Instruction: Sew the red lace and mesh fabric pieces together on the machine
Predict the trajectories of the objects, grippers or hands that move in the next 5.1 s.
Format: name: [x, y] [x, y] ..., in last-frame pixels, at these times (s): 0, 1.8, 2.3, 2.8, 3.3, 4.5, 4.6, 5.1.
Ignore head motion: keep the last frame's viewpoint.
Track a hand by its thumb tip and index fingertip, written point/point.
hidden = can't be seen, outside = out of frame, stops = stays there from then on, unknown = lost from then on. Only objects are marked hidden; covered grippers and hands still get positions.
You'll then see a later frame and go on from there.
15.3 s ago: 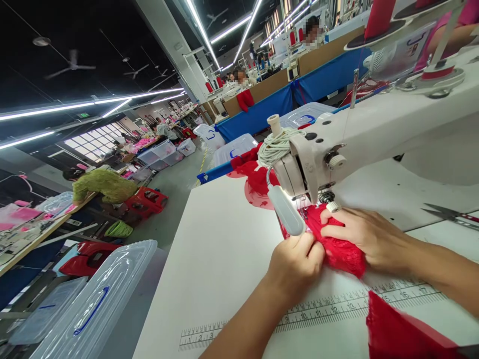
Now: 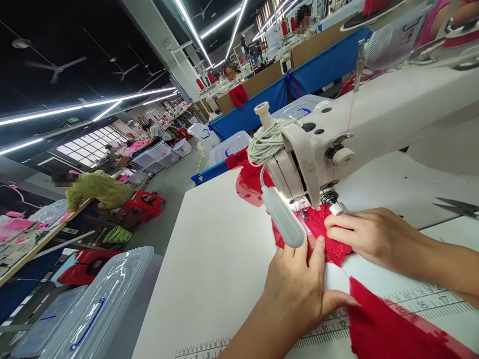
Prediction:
red lace and mesh piece: [320, 231] [310, 218] [311, 220] stops
long red lace and mesh piece: [393, 327] [390, 316] [384, 313] [385, 309] [380, 308] stops
left hand: [372, 314]/[320, 238] [304, 232]/[317, 230] [313, 235]/[316, 242] [312, 232]/[314, 249] [312, 235]/[317, 243] [356, 289]/[325, 242] [357, 288]/[326, 243] [355, 280]/[324, 240]
right hand: [347, 229]/[345, 245] [325, 224]/[318, 233] [330, 226]/[322, 223] [334, 224]/[323, 224] [335, 224]/[323, 226] [331, 236]/[340, 251] stops

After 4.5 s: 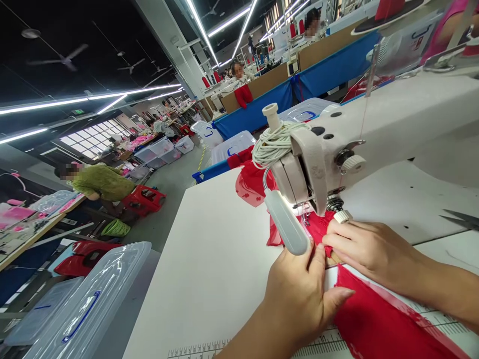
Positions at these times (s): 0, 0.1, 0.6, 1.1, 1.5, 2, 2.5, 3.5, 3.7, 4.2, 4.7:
red lace and mesh piece: [314, 228] [315, 228] [314, 228] [311, 225] [308, 223] [310, 221] [306, 220] [297, 218] [293, 218] [292, 215] [270, 202]
long red lace and mesh piece: [385, 324] [385, 324] [385, 324] [385, 324] [376, 314] [375, 311] [377, 307] [375, 307] [376, 309] [371, 309] [343, 275]
left hand: [358, 300]/[327, 249] [359, 299]/[327, 250] [357, 292]/[325, 247] [345, 277]/[316, 237] [360, 288]/[321, 232] [370, 297]/[325, 232] [371, 297]/[323, 230] [344, 273]/[318, 237] [339, 271]/[318, 238] [314, 262]/[317, 237] [270, 204]/[268, 186]
right hand: [333, 243]/[341, 259] [332, 243]/[342, 260] [332, 241]/[342, 258] [336, 235]/[340, 251] [338, 234]/[325, 243] [337, 236]/[326, 249] [339, 234]/[322, 243] [334, 231]/[322, 240] [333, 230]/[329, 245] [332, 228]/[334, 246] [342, 220]/[326, 229]

